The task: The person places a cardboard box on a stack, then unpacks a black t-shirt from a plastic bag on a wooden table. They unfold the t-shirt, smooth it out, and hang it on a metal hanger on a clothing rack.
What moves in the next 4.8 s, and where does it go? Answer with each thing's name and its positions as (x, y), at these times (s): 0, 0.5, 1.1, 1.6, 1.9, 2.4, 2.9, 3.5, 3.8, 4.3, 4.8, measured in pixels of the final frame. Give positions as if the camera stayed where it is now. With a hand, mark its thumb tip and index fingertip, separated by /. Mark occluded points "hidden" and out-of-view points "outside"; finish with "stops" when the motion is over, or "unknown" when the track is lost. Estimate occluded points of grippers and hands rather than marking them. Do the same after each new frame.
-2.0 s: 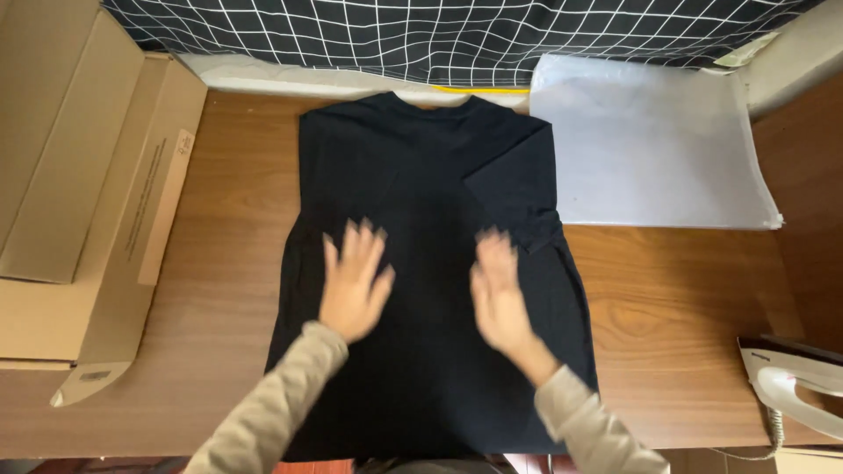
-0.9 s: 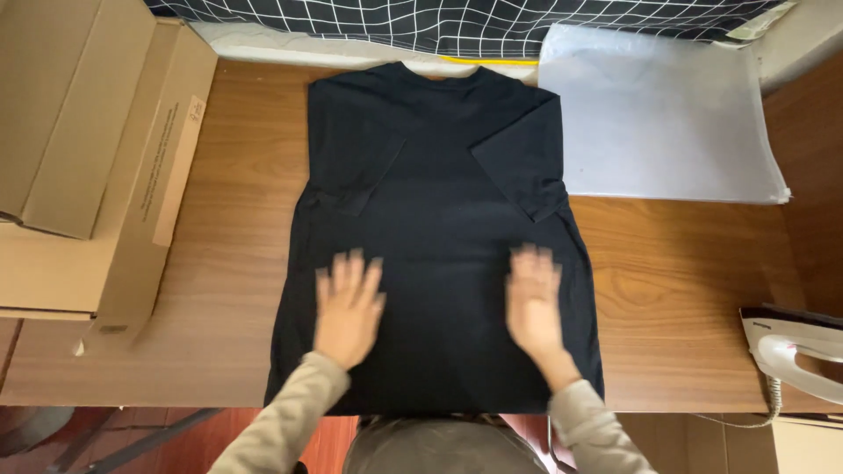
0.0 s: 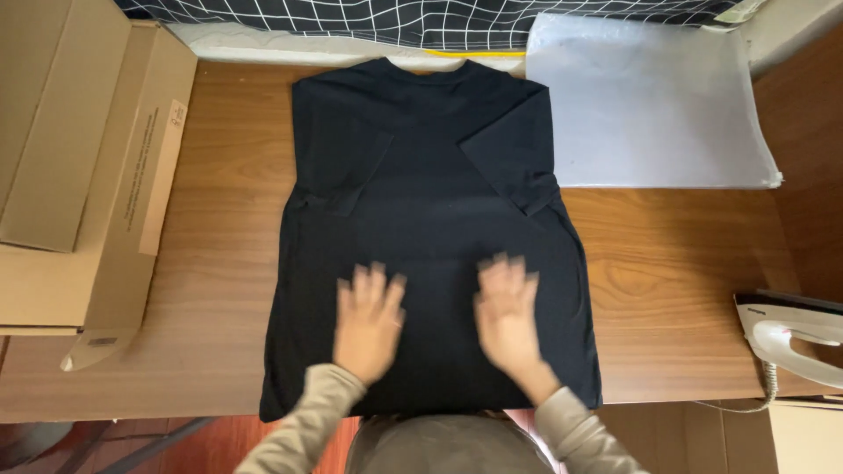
black t-shirt: (427, 240) (427, 240) (427, 240) (431, 241) (435, 247) (438, 249) (440, 252) (446, 263) (447, 265) (446, 264) (431, 263)
left hand: (399, 313)/(401, 278) (344, 343)/(335, 302) (428, 272)/(426, 237) (414, 252)/(403, 217) (417, 270)/(406, 234) (311, 249)/(274, 233) (306, 269)/(293, 271) (363, 247)/(355, 227) (414, 243)/(399, 211) (358, 233)/(349, 196) (238, 223)/(196, 181)
right hand: (481, 300)/(483, 268) (544, 319)/(552, 286) (445, 277)/(439, 245) (520, 259)/(526, 227) (525, 276)/(531, 244) (586, 260)/(608, 248) (587, 276)/(595, 277) (572, 238)/(577, 233) (488, 238)/(492, 212) stops

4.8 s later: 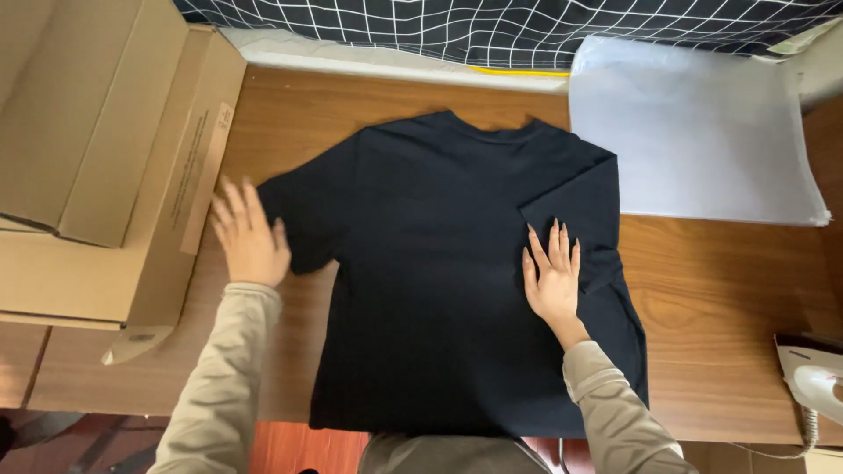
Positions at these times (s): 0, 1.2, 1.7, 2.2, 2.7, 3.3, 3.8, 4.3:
left hand: (283, 224)/(249, 181) (339, 188)/(325, 162) (339, 191)/(324, 165) (327, 185)/(314, 163) (483, 340)/(488, 299) (457, 272)/(462, 236) (481, 286)/(489, 252) (482, 229)/(488, 192)
right hand: (525, 253)/(529, 230) (681, 254)/(713, 247) (591, 216)/(604, 189) (646, 222)/(668, 205) (489, 322)/(485, 288) (554, 264)/(555, 233) (498, 268)/(494, 234) (500, 217)/(498, 181)

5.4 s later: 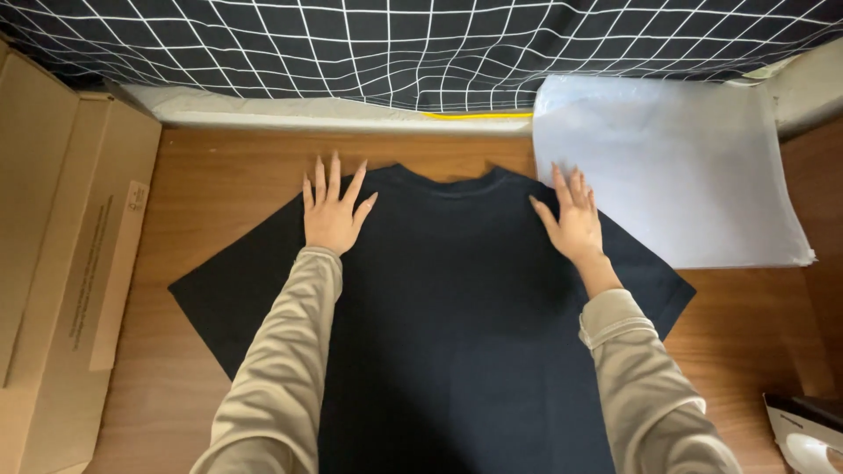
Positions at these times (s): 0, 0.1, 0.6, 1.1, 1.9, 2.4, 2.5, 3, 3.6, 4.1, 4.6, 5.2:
black t-shirt: (450, 323) (450, 323) (453, 319) (446, 336) (451, 423) (497, 432) (509, 431) (540, 459) outside outside outside outside
left hand: (374, 198)/(365, 163) (374, 191)/(362, 162) (400, 196)/(378, 188) (382, 231)/(350, 217) outside outside outside outside unknown
right hand: (536, 204)/(555, 169) (547, 192)/(564, 165) (507, 196)/(531, 178) (564, 199)/(566, 220) (664, 315)/(704, 353) outside outside outside outside unknown

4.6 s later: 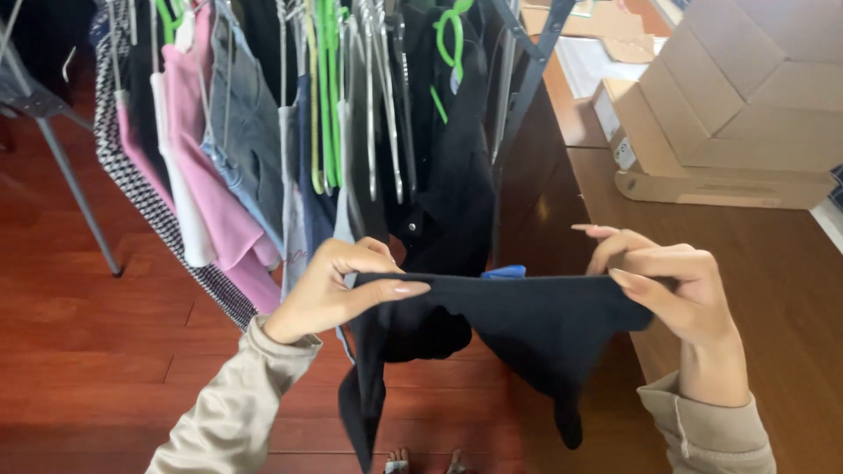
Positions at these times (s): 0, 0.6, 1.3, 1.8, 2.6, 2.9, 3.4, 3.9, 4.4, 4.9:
black t-shirt: (494, 327) (406, 328) (396, 357) (409, 338) (400, 319) (390, 318) (361, 339) (390, 352) (395, 319) (393, 309)
silver metal hanger: hidden hidden hidden (388, 79) (540, 131) (549, 168) (595, 205) (531, 240) (471, 233) (485, 227)
left hand: (413, 290)/(423, 287) (393, 243)/(382, 272) (392, 243)/(381, 269) (418, 228)/(407, 253) (424, 195)/(366, 226) (389, 201)/(357, 227) (346, 219)/(349, 226) (435, 268)/(426, 272) (469, 245)/(454, 240) (438, 213)/(430, 189)
right hand: (616, 275)/(639, 306) (470, 249)/(485, 259) (374, 140)/(390, 140) (378, 117)/(385, 121) (632, 204)/(586, 180) (703, 231)/(653, 249) (742, 247)/(689, 259) (660, 264)/(617, 265) (592, 271)/(565, 276) (613, 265)/(594, 278)

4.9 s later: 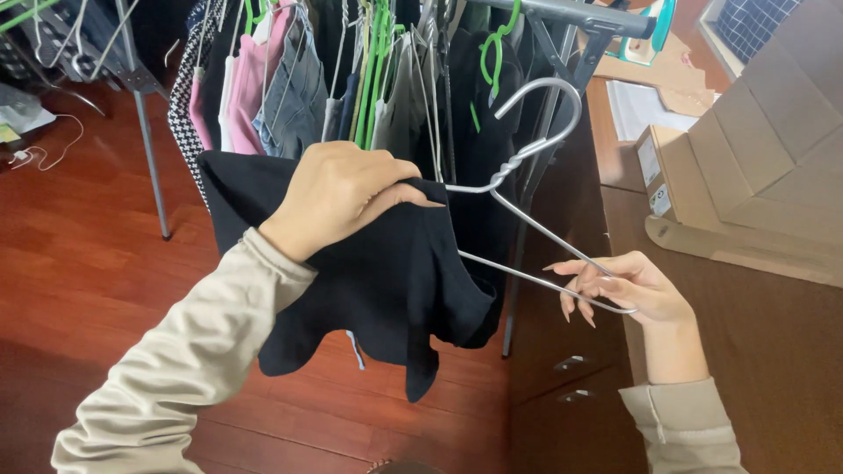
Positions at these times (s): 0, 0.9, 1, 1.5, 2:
black t-shirt: (369, 274) (369, 268) (366, 267) (345, 269) (430, 278)
silver metal hanger: (474, 221) (434, 181) (429, 179) (372, 163) (411, 207)
left hand: (426, 195)/(422, 172) (416, 157)/(395, 152) (411, 154)/(391, 148) (354, 138)/(328, 136) (389, 196)/(364, 194)
right hand: (601, 285)/(579, 295) (482, 285)/(484, 280) (472, 287)/(484, 260) (546, 245)/(545, 239) (751, 207)/(725, 196)

